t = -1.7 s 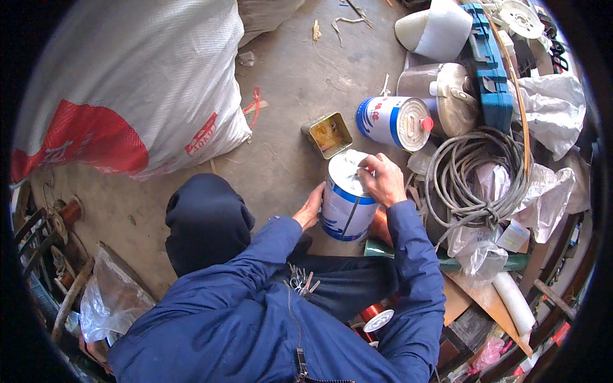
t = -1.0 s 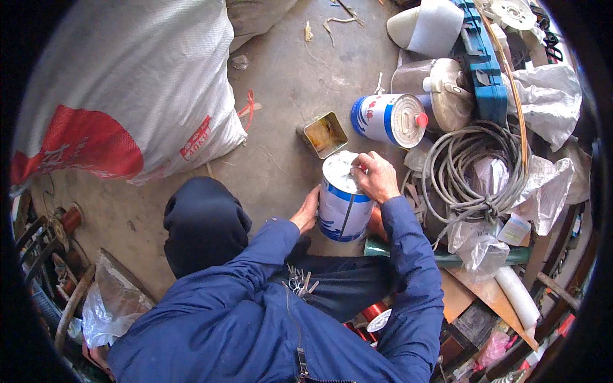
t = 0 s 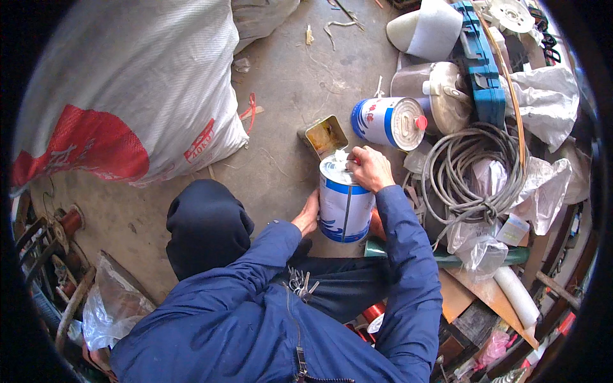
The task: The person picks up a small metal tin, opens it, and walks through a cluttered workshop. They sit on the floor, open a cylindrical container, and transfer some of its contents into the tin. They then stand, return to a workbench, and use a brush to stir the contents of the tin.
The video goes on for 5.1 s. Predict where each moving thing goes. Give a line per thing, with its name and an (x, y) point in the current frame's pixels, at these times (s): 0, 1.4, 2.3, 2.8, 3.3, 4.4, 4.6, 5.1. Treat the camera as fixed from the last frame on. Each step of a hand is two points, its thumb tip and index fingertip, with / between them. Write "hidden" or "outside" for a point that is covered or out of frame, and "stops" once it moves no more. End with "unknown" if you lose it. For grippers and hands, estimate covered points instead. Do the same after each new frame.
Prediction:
blue and white cylindrical can: (346, 199) (370, 183) stops
red screw cap: hidden (399, 194) (390, 181) (384, 175) (386, 179) (389, 176) stops
left hand: (320, 187)/(334, 191) (359, 192)/(352, 169) stops
right hand: (349, 164)/(352, 160) (394, 200)/(403, 182) (389, 179)/(393, 169) (386, 181)/(388, 175) (384, 180)/(391, 175) (382, 180)/(394, 174) (381, 172)/(396, 176) (390, 183)/(392, 171)

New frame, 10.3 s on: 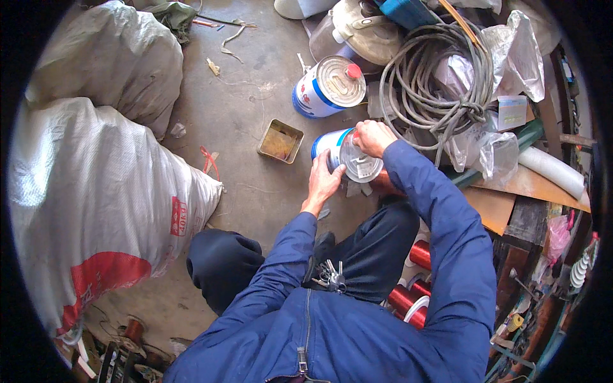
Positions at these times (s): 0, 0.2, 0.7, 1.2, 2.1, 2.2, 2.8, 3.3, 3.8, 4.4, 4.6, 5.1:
blue and white cylindrical can: (346, 154) (344, 154) (346, 155) (347, 153) (360, 130) (362, 135) (362, 135) (362, 135) (362, 135) (362, 135) (362, 135) hidden
red screw cap: (355, 140) (356, 139) (358, 137) (360, 136) (385, 114) (385, 114) (385, 114) (385, 114) (385, 114) (385, 114) (385, 114) hidden
small square metal tin: (281, 141) (281, 141) (281, 141) (281, 141) (281, 141) (281, 141) (281, 143) (309, 144) hidden hidden hidden hidden
left hand: (343, 167)/(326, 149) (342, 166)/(326, 148) (344, 166)/(327, 149) (344, 165)/(328, 148) (341, 150)/(343, 155) (326, 158)/(329, 161) (261, 140)/(259, 144) (284, 162)/(271, 162) (475, 340)/(400, 276) unknown
right hand: (355, 138)/(361, 132) (353, 135)/(362, 134) (365, 143)/(358, 133) (362, 140)/(362, 132) (363, 152)/(369, 141) (347, 158)/(351, 148) (288, 156)/(290, 161) (324, 161)/(326, 164) (554, 237)/(531, 219) (488, 150)/(490, 158) (486, 176)/(484, 185) outside

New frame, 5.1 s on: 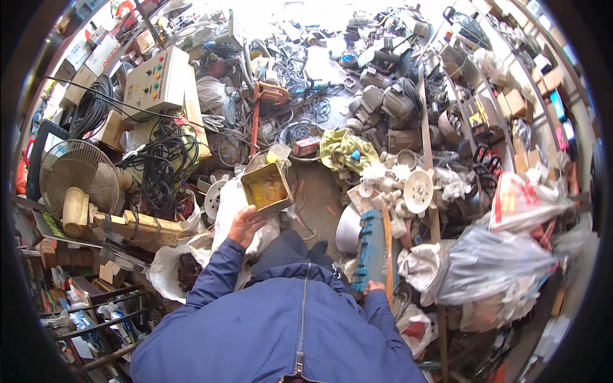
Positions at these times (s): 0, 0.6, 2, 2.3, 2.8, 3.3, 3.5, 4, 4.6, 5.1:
small square metal tin: (267, 189) (286, 83) (300, 6) (294, 1) outside outside outside outside outside outside
left hand: (250, 209)/(256, 206) (276, 112)/(279, 111) (294, 20)/(296, 25) (289, 15)/(291, 18) outside outside outside outside outside outside
right hand: (368, 281)/(368, 284) (398, 205)/(398, 208) (396, 62)/(397, 65) (384, 46)/(386, 49) (372, 31)/(374, 33) (359, 19)/(360, 22) (357, 17)/(359, 20) (357, 19)/(359, 22) (345, 4)/(346, 6) (343, 4)/(345, 7)

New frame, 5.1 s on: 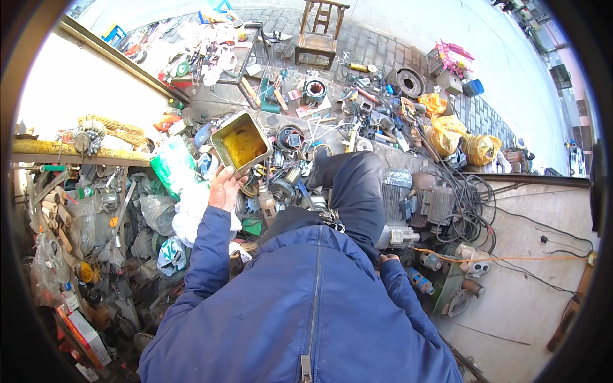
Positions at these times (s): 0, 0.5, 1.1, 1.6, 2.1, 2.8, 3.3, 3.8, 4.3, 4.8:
small square metal tin: (241, 143) (271, 70) (300, 27) (296, 24) (288, 31) (306, 40) (315, 34) (310, 49) (296, 57) (314, 62)
wooden chair: (318, 40) (318, 40) (318, 40) (318, 40) (318, 40) (316, 39) (322, 36) (324, 31) (321, 15) (315, 41)
left hand: (228, 170)/(234, 160) (264, 78)/(271, 81) (296, 27)/(302, 32) (295, 27)/(295, 30) (294, 28)/(292, 30) (324, 28)/(322, 26) (327, 17)/(322, 21) (322, 36)/(317, 37) (309, 52)/(305, 50) (325, 52)/(321, 59)
right hand: (381, 255)/(381, 257) (386, 190)/(386, 193) (411, 165)/(408, 168) (418, 131)/(416, 135) (380, 23)/(384, 25) (332, 14)/(333, 12) (340, 15)/(341, 12) (347, 11)/(348, 9) (332, 8)/(332, 9) (296, 38)/(294, 38)

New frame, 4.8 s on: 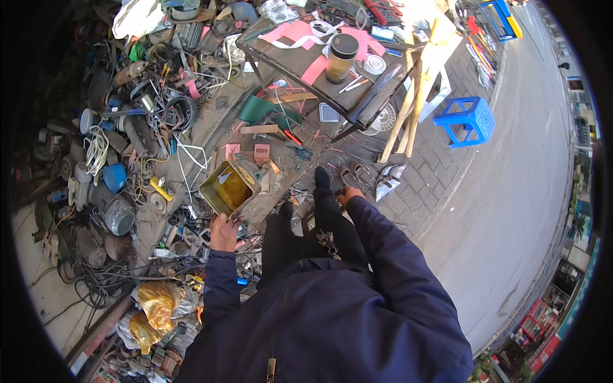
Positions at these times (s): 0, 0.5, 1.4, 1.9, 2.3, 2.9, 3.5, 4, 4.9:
small square metal tin: (230, 190) (231, 190) (269, 162) (278, 160) (278, 160) (278, 160) (278, 160) (278, 160) hidden
left hand: (221, 216)/(225, 203) (235, 220)/(236, 209) (285, 176)/(283, 172) (287, 170)/(284, 169) (303, 179)/(302, 180) (197, 145)/(203, 138) (208, 34)/(207, 30) (243, 6)/(245, 3) (246, 0)/outside
right hand: (338, 195)/(344, 193) (320, 172)/(323, 170) (333, 170)/(336, 171) (375, 180)/(380, 183) (347, 176)/(350, 180) (183, 125)/(186, 122) outside outside outside

